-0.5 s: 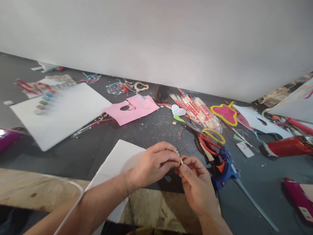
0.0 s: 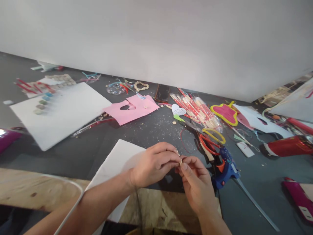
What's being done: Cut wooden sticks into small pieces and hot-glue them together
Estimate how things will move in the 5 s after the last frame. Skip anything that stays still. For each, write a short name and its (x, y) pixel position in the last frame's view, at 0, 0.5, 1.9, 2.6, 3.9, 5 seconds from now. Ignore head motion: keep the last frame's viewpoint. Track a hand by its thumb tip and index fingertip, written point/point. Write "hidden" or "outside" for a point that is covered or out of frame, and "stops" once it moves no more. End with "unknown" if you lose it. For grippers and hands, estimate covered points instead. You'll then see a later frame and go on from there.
glued cluster of small wooden pieces: (181, 162) (184, 163) (180, 168) (180, 168) (179, 165) (180, 169)
left hand: (177, 161)/(181, 162) (180, 158)/(178, 159) (180, 164)/(177, 169) (180, 163)/(178, 169) (181, 168)/(180, 164) (182, 176)/(180, 163)
right hand: (182, 164)/(183, 165) (186, 166)/(189, 163) (179, 171)/(179, 165) (179, 171)/(179, 165) (182, 170)/(180, 165) (187, 176)/(183, 167)

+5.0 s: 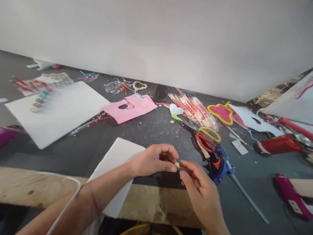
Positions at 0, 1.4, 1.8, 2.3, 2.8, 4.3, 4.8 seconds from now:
glued cluster of small wooden pieces: (177, 165) (178, 166) (179, 163) (178, 163) (178, 164) (169, 170) (207, 182)
left hand: (178, 171)/(177, 159) (178, 167)/(176, 163) (179, 166)/(180, 165) (179, 163)/(178, 166) (180, 160)/(177, 167) (164, 151)/(166, 153) (165, 153)/(167, 152)
right hand: (183, 172)/(180, 163) (180, 169)/(178, 163) (183, 167)/(179, 162) (182, 167)/(178, 163) (181, 168)/(178, 163) (174, 173)/(168, 167) (222, 174)/(220, 168)

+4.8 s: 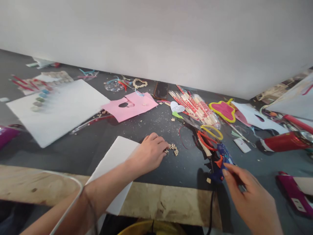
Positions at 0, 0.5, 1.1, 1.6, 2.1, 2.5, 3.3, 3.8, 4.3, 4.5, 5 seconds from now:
blue hot glue gun: (224, 159) (224, 159) (224, 159) (224, 159) (224, 159) (224, 159) (224, 159) (224, 159) (226, 162) (225, 161) (233, 168)
glued cluster of small wooden pieces: (209, 180) (211, 183) (193, 179) (169, 175) stops
left hand: (166, 151)/(168, 150) (168, 149)/(172, 148) (167, 146)/(172, 145) (167, 148)/(173, 147) (170, 139)/(175, 137) (159, 117)/(159, 115) (166, 142)/(170, 143) (174, 150)/(174, 152) (175, 150)/(175, 153) (178, 149)/(178, 153) (175, 150)/(177, 150)
right hand: (224, 173)/(222, 166) (218, 185)/(213, 176) (196, 179)/(191, 176) (176, 178)/(169, 165) (197, 177)/(191, 164) (173, 202)/(161, 191) (202, 205)/(195, 192) (231, 178)/(231, 169) (222, 177)/(222, 166) (216, 171)/(218, 159) (233, 177)/(239, 170)

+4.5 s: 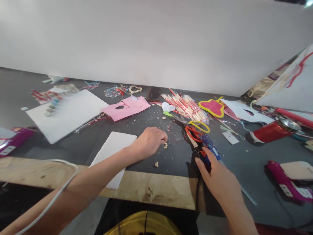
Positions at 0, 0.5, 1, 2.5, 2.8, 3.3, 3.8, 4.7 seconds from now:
blue hot glue gun: (209, 150) (217, 155) (218, 162) (189, 164) (190, 165) (189, 166) (218, 151) (211, 154)
tiny cut wooden piece: hidden hidden (160, 146) (159, 150) (160, 150) (159, 151) (152, 150) (145, 157)
left hand: (164, 139)/(164, 143) (157, 137)/(160, 138) (159, 148)/(160, 146) (160, 150)/(159, 149) (160, 151)/(159, 150) (160, 152)/(159, 151) (152, 151)/(151, 150) (143, 159)/(145, 158)
right hand: (200, 158)/(204, 149) (215, 162)/(223, 157) (215, 172)/(208, 164) (192, 173)/(185, 179) (194, 173)/(185, 174) (192, 174)/(183, 171) (223, 151)/(215, 154) (166, 166)/(150, 164)

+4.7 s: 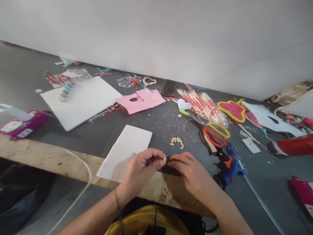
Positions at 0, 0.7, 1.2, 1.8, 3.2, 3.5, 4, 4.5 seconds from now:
glued cluster of small wooden pieces: hidden (180, 174) (183, 178) (185, 181) stops
left hand: (163, 161)/(164, 159) (172, 170)/(178, 174) (174, 173)/(183, 179) (180, 178)/(186, 182) (178, 178)/(189, 182) (177, 179)/(188, 182) (180, 183)/(187, 184) unknown
right hand: (184, 169)/(166, 165) (184, 176)/(179, 172) (185, 179)/(178, 175) (186, 184)/(180, 177) (185, 185)/(180, 175) (185, 185)/(180, 178) (185, 185)/(179, 179) (187, 186)/(183, 175)

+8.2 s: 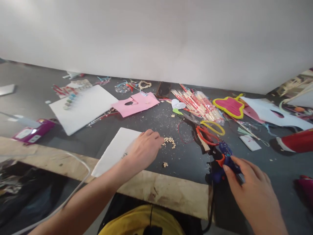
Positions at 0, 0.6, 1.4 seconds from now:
right hand: (228, 166)/(230, 157) (234, 174)/(240, 169) (219, 164)/(228, 183)

